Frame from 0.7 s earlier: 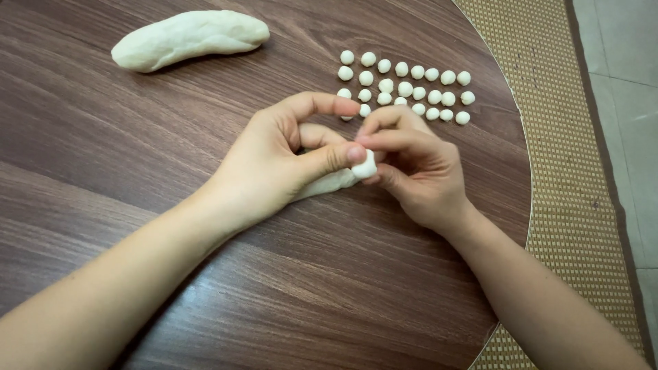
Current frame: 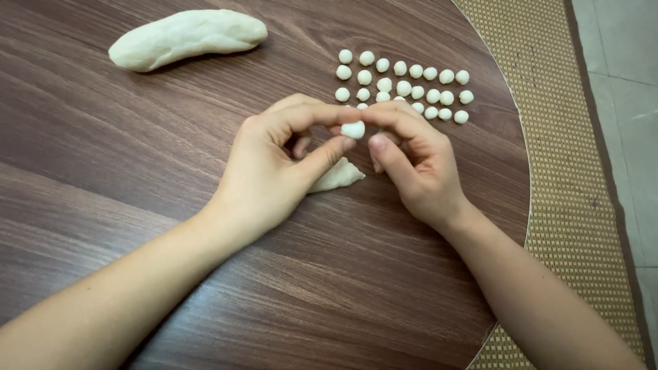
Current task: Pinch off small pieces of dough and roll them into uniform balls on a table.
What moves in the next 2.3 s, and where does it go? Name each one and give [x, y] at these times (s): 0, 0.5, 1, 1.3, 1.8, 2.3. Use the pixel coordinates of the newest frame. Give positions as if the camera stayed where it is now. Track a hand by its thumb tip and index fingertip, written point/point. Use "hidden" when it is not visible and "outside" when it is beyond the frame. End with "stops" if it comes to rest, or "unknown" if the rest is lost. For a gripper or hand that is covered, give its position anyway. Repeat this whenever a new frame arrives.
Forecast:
small white dough piece: [353, 129] [356, 133] [358, 139] [359, 138] [353, 136] [361, 142]
left hand: [350, 143]/[354, 119] [350, 143]/[358, 122] [349, 147]/[353, 151] [365, 159]/[362, 149] [353, 149]/[360, 146] [360, 159]/[373, 158]
right hand: [371, 143]/[354, 124] [362, 147]/[357, 139] [364, 156]/[377, 145] [362, 154]/[374, 146] [375, 150]/[380, 133] [370, 151]/[360, 129]

